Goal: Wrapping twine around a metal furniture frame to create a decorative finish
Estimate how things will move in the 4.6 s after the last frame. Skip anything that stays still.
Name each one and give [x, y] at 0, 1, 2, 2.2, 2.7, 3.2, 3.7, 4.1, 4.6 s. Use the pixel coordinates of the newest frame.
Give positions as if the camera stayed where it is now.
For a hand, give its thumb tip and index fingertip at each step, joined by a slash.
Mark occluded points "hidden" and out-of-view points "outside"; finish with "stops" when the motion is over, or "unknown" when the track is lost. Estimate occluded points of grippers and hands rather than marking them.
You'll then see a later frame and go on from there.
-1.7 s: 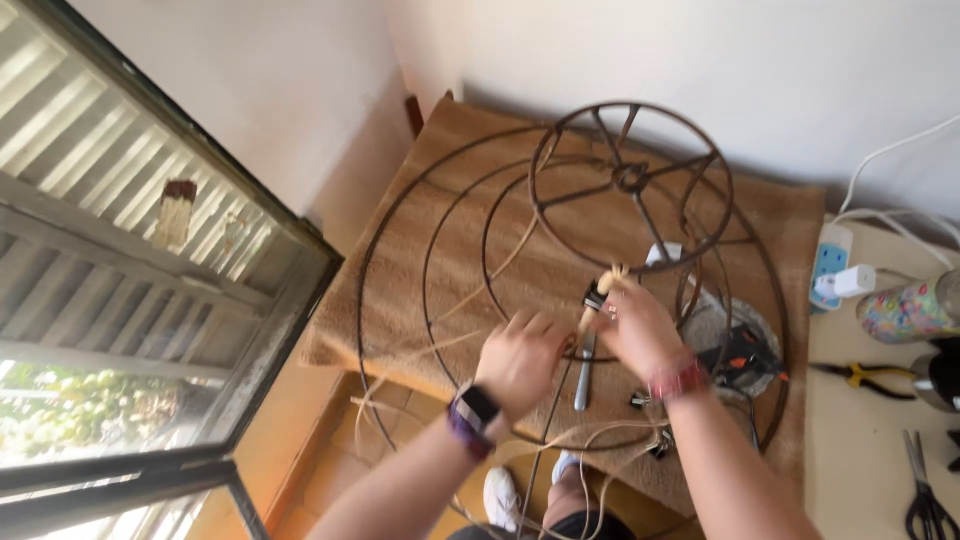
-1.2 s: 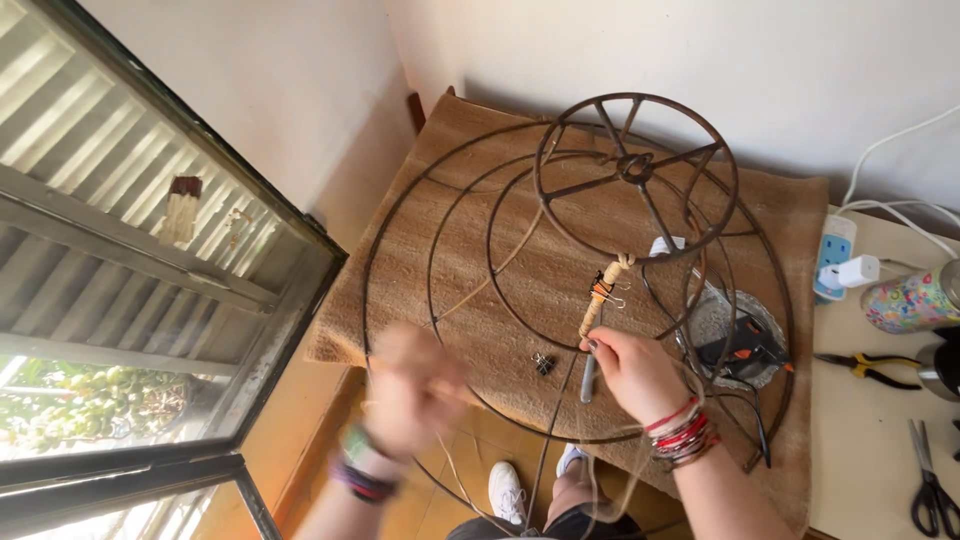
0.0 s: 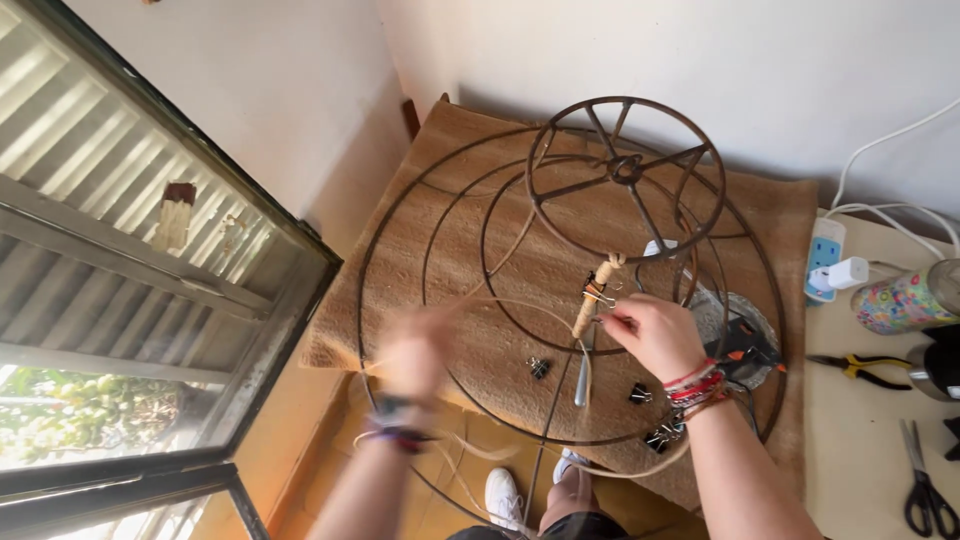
beige twine: [540, 310] [590, 365] [614, 357] [612, 369] [600, 433] [546, 321] [609, 412] [539, 309] [590, 353]
left hand: [442, 301]/[441, 309] [537, 333]/[556, 322] [575, 319]/[572, 320] [570, 293]/[575, 283] [565, 386]/[571, 383] [426, 344]/[432, 350] [549, 348]/[578, 315] [406, 332]/[410, 323] [549, 280]/[549, 267]
right hand: [602, 320]/[619, 327] [599, 321]/[613, 325] [602, 310]/[608, 308] [589, 312]/[607, 317] [602, 351]/[604, 344] [591, 358]/[587, 353] [607, 364]/[618, 379] [620, 362]/[637, 383] [621, 364]/[611, 358]

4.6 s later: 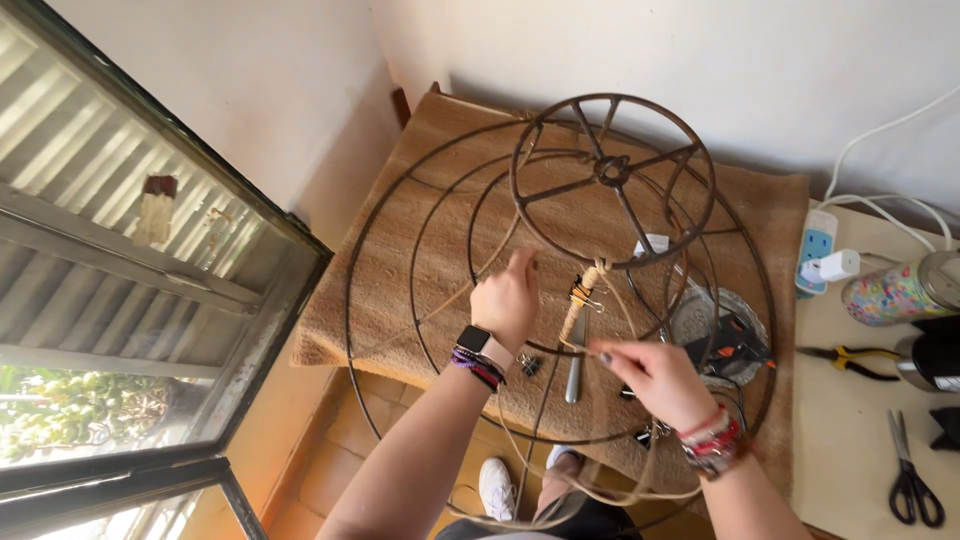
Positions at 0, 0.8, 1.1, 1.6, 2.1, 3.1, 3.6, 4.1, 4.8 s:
beige twine: [578, 351] [546, 305] [505, 300] [559, 405] [579, 390] [510, 292] [499, 288] [527, 318] [595, 380]
left hand: [536, 277]/[536, 264] [548, 367]/[548, 362] [549, 440]/[541, 450] [504, 340]/[516, 298] [560, 318]/[571, 308] [443, 335]/[429, 329] [558, 347]/[557, 327] [578, 454]/[561, 465] [531, 328]/[553, 312]
right hand: [608, 362]/[599, 356] [585, 342]/[593, 320] [580, 376]/[555, 357] [589, 358]/[585, 327] [590, 350]/[583, 348] [592, 330]/[590, 327] [566, 312]/[567, 302] [588, 386]/[565, 358] [605, 376]/[596, 355]

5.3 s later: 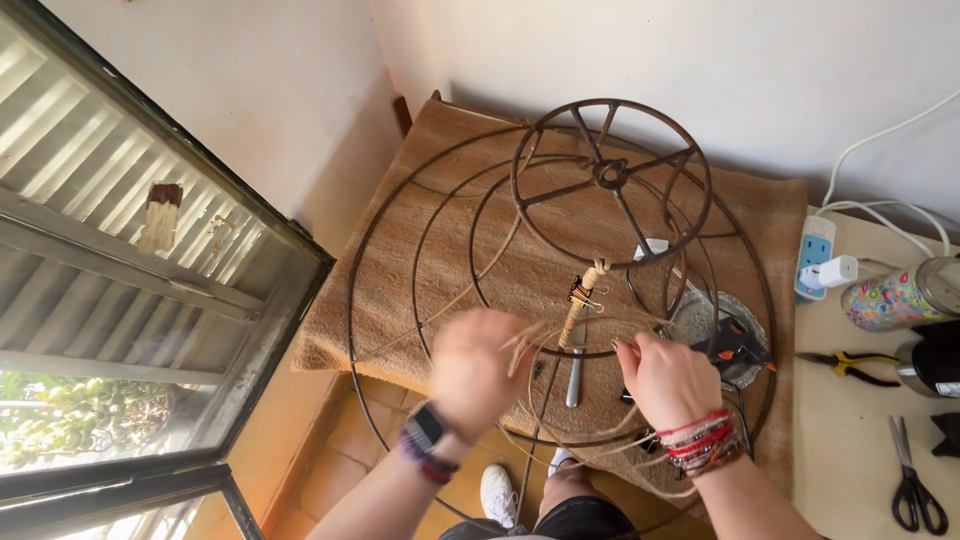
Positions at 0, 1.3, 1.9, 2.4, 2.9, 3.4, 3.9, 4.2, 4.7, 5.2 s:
beige twine: [570, 420] [535, 383] [564, 415] [559, 368] [559, 380] [545, 358] [554, 373] [567, 389] [567, 388] [549, 349]
left hand: [529, 349]/[516, 328] [493, 415]/[484, 412] [554, 345]/[564, 310] [513, 380]/[500, 338] [550, 341]/[556, 339] [574, 452]/[566, 450] [464, 394]/[457, 402] [529, 328]/[538, 327] [527, 354]/[521, 299] [510, 386]/[476, 333]
right hand: [613, 345]/[637, 370] [598, 378]/[577, 371] [604, 373]/[591, 355] [599, 341]/[598, 318] [577, 319]/[562, 304] [593, 410]/[582, 392] [595, 393]/[585, 369] [601, 394]/[587, 380] [600, 394]/[590, 379] [602, 395]/[600, 392]

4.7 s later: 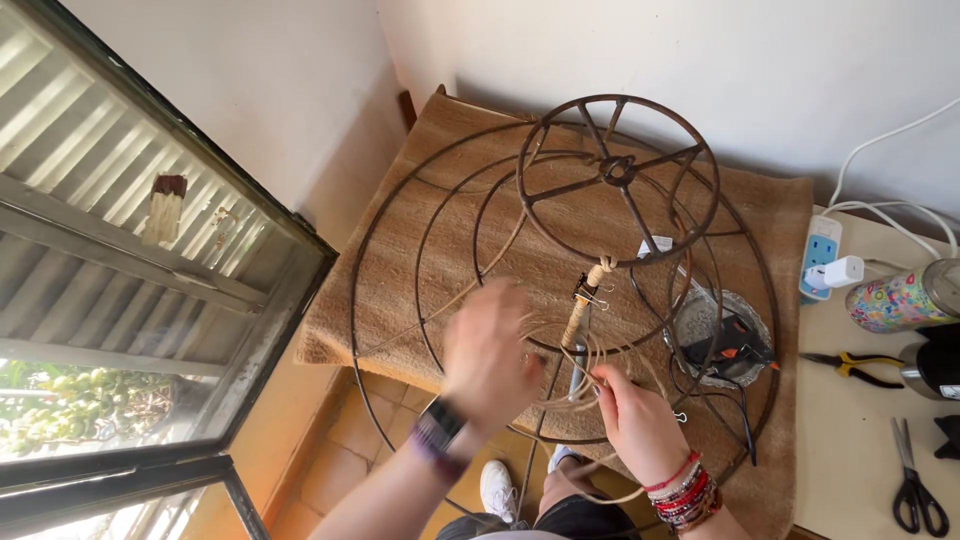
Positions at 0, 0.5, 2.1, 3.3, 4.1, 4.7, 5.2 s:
beige twine: [570, 382] [552, 344] [537, 363] [568, 377] [562, 353] [556, 323] [548, 325]
left hand: [530, 349]/[524, 293] [513, 380]/[479, 327] [476, 379]/[446, 368] [509, 345]/[533, 302] [436, 331]/[448, 305] [419, 342]/[420, 331] [422, 338]/[433, 323]
right hand: [603, 389]/[593, 374] [605, 390]/[603, 386] [601, 400]/[599, 400] stops

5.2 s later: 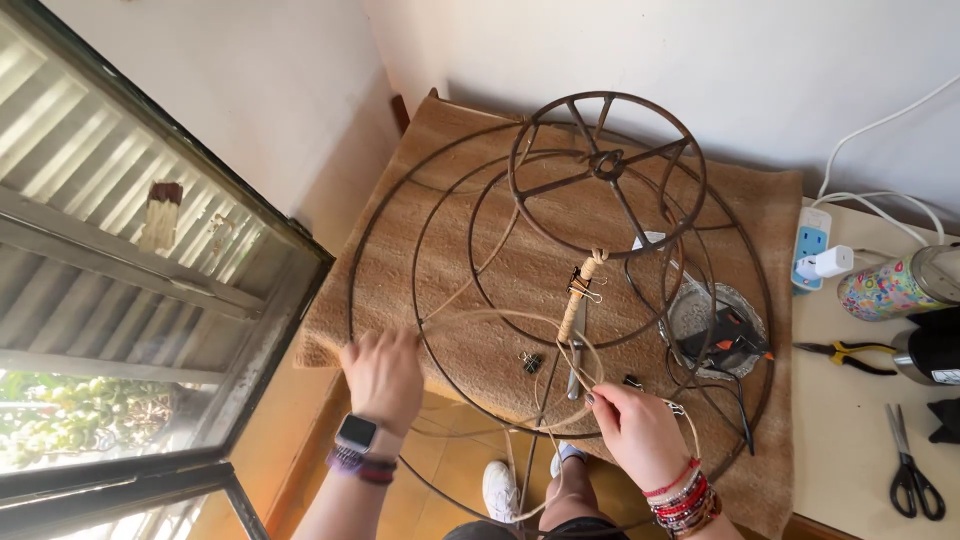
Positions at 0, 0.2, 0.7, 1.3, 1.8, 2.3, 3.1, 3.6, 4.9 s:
beige twine: [547, 326] [571, 360] [559, 349] [575, 364] [572, 353] [552, 376] [566, 360] [557, 379] [556, 376]
left hand: [422, 342]/[433, 327] [492, 351]/[518, 284] [505, 361]/[510, 304] [530, 346]/[563, 302] [531, 338]/[551, 307] [490, 365]/[490, 340] [580, 334]/[576, 340] [544, 443]/[521, 454] [563, 398]/[544, 421]
right hand: [595, 399]/[593, 396] [592, 402]/[590, 397] [589, 401]/[590, 409] [588, 402]/[589, 408] [584, 399]/[589, 412] [565, 317]/[563, 323] [602, 317]/[595, 329] [591, 398]/[591, 365] [588, 389]/[567, 372]

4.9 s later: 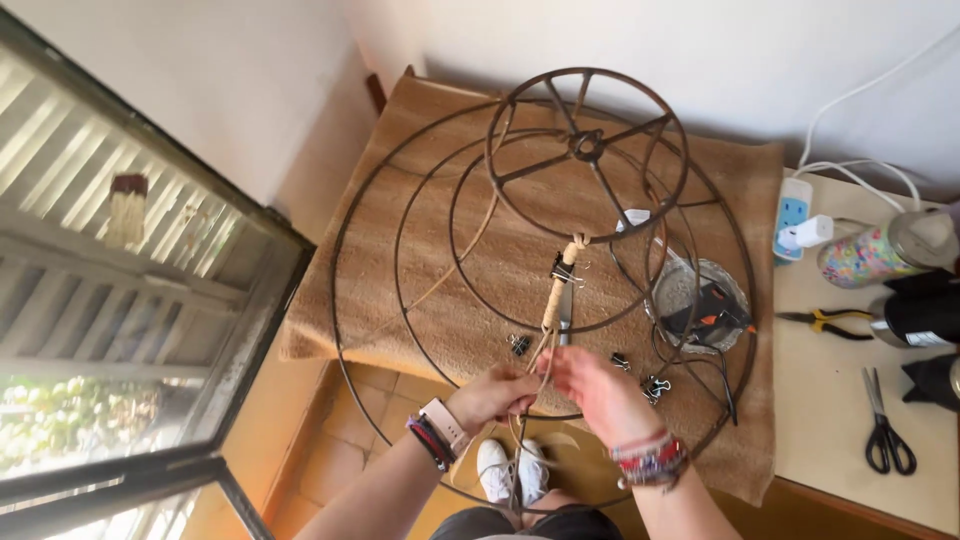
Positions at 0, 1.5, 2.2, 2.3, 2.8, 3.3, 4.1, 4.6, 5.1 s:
beige twine: [537, 360] [538, 367] [525, 359] [526, 354] [541, 364] [540, 374] [551, 369] [545, 381] [541, 375]
left hand: [546, 381]/[527, 406] [547, 393]/[563, 402] [525, 371]/[538, 397] [525, 373]/[533, 396] [529, 409]/[516, 385] [516, 395]/[522, 382] [546, 392]/[534, 415] [544, 402]/[528, 427] [541, 394]/[524, 417]
right hand: [570, 372]/[549, 356] [560, 448]/[562, 462] [607, 382]/[597, 375] [551, 435]/[548, 430] [569, 385]/[561, 396] [594, 362]/[573, 368] [549, 438]/[538, 413] [547, 440]/[539, 436] [552, 432]/[541, 416]

